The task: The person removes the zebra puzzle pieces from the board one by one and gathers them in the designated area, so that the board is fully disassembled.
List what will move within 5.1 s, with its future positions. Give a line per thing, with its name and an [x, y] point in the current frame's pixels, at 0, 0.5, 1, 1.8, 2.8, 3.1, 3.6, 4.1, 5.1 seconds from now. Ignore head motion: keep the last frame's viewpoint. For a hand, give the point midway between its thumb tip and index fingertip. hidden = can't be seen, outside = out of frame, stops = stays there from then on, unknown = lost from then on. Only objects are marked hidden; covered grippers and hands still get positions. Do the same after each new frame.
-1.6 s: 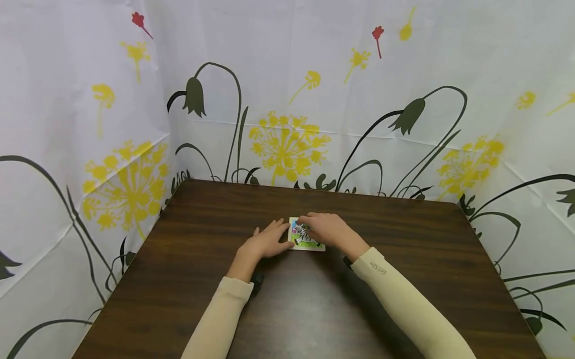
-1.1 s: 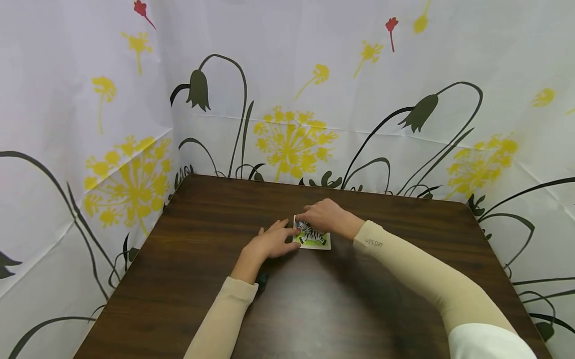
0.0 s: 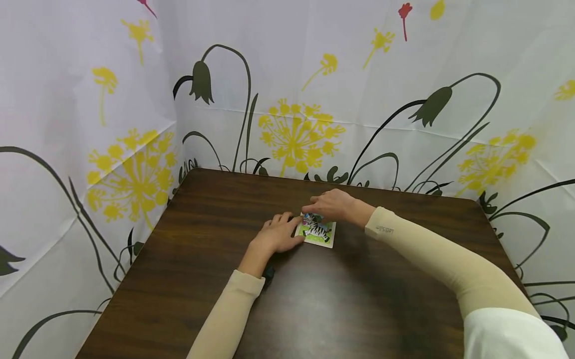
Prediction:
blue corner puzzle piece with zebra ear: [308, 218] [308, 215] [309, 214] [344, 215] hidden hidden hidden hidden hidden
right hand: [302, 219] [295, 215] [294, 216] [328, 216] [317, 211] [300, 218] [300, 218] [301, 217] [306, 208]

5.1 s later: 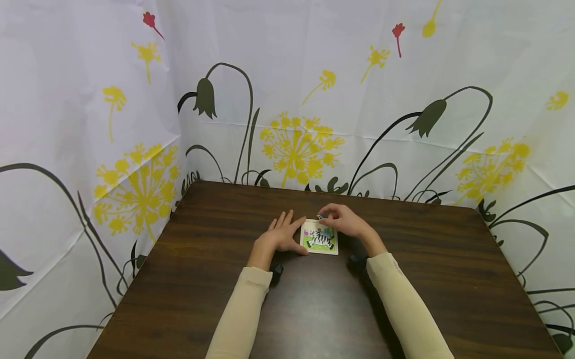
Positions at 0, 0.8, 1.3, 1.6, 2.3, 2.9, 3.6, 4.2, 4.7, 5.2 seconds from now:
blue edge puzzle piece with zebra mane: [322, 217] [363, 225] stops
blue and green corner puzzle piece: [329, 229] [329, 229] [329, 229] [329, 229] [329, 229] [328, 227] [329, 226] [346, 216] [377, 225] [376, 226]
right hand: [308, 218] [347, 225] [345, 227] [345, 225] [315, 230] [313, 230] [313, 226] [333, 218] [360, 224] [360, 226]

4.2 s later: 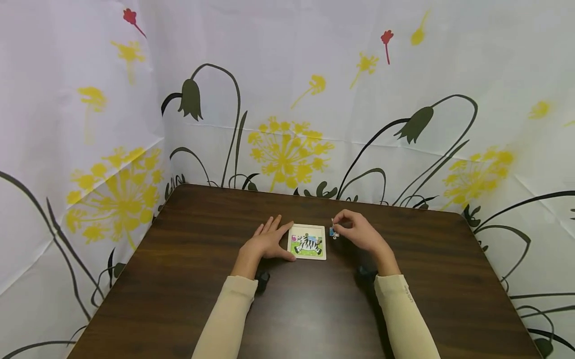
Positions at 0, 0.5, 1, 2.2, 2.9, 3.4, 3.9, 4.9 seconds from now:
blue and green corner puzzle piece: [335, 221] [366, 230] stops
right hand: [322, 223] [349, 229] [349, 231] [284, 241] [280, 236] [282, 240] [283, 239] [290, 233]

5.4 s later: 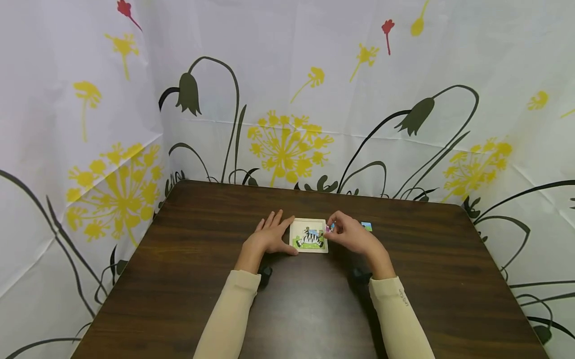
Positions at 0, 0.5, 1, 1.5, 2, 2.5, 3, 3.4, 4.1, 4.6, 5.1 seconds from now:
puzzle piece with pink zebra muzzle: [330, 228] [337, 237] [337, 238] hidden hidden hidden hidden [337, 240] stops
puzzle piece with striped zebra body: [309, 236] [309, 236] [309, 236] [309, 236] [309, 236] [308, 234] [312, 235] [334, 233] [352, 241] [352, 239] hidden
right hand: [316, 231] [324, 237] [328, 239] [315, 233] [295, 234] [295, 233] [298, 227] [325, 224] [345, 236] [345, 237] [309, 233]

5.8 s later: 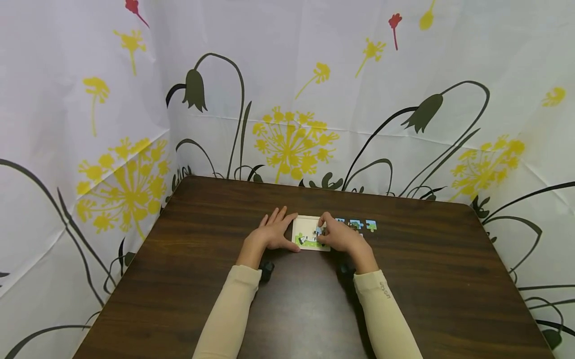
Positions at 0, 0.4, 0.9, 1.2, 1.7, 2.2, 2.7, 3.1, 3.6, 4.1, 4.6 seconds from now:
puzzle piece with zebra tail: [320, 231] [324, 226] [364, 228] [370, 236] stops
right hand: [307, 232] [311, 227] [350, 229] [358, 237] [364, 237] [363, 238] [342, 228] [298, 231] [288, 236] stops

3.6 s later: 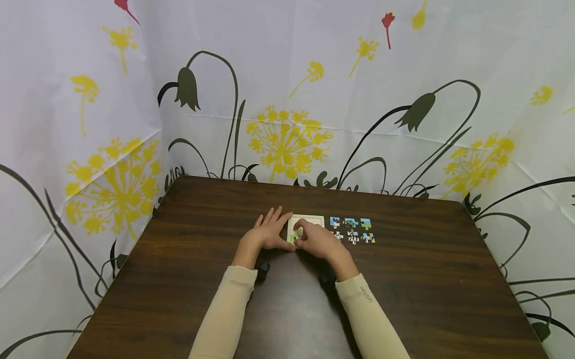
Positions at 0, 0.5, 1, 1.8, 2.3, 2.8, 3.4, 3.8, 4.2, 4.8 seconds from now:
green corner puzzle piece with front hoof: [295, 237] [296, 237] [296, 237] [314, 234] [336, 246] stops
green edge puzzle piece with zebra legs: [306, 241] [306, 241] [306, 241] [306, 241] [306, 241] [306, 241] [306, 241] [306, 241] [306, 240] [321, 240]
right hand: [284, 236] [285, 236] [286, 232] [305, 229] [328, 238] [327, 247] [320, 233] [298, 239] [298, 239] [315, 233]

